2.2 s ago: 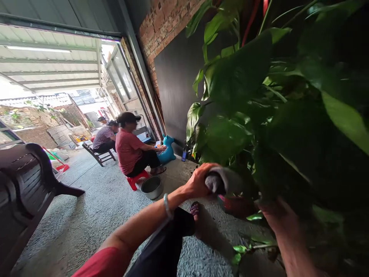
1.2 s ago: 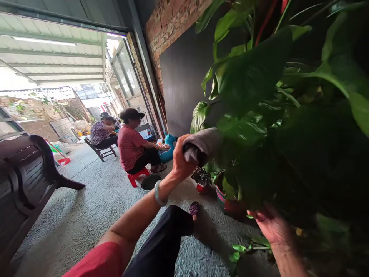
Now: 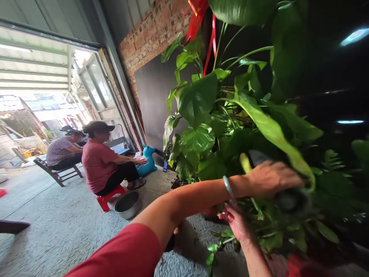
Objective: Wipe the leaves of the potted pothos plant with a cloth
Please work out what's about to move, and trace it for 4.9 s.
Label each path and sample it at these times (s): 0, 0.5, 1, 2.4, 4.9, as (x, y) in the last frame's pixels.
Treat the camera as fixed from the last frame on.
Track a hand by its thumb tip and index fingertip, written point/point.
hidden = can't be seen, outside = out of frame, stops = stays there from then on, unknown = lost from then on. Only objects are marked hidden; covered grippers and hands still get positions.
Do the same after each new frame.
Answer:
gray and yellow cleaning cloth: (290, 199) (194, 154) (190, 165) (183, 194) (166, 268)
left hand: (288, 189)/(303, 188) (195, 157)/(195, 145) (187, 168)/(188, 156) (185, 201)/(185, 185) (175, 224)/(183, 209)
right hand: (224, 204)/(227, 206) (219, 204)/(220, 203) (242, 195)/(243, 197) (232, 203)/(234, 206) unknown

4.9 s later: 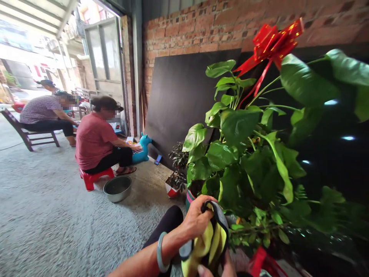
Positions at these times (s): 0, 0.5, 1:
gray and yellow cleaning cloth: (208, 242) (223, 230) (233, 209)
left hand: (212, 214)/(217, 205) (221, 219)/(214, 212) (205, 191)/(203, 186)

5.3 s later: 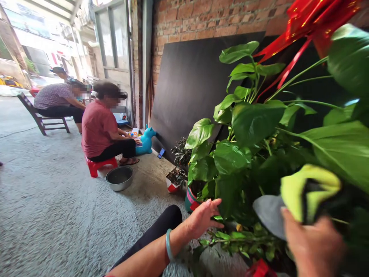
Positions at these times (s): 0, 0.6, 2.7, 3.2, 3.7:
gray and yellow cleaning cloth: hidden (221, 220) (262, 215) (303, 224) (268, 237)
left hand: (208, 199)/(223, 201) (209, 200)/(223, 209) (217, 194)/(219, 196) (217, 196)/(225, 203) (205, 213)/(213, 219)

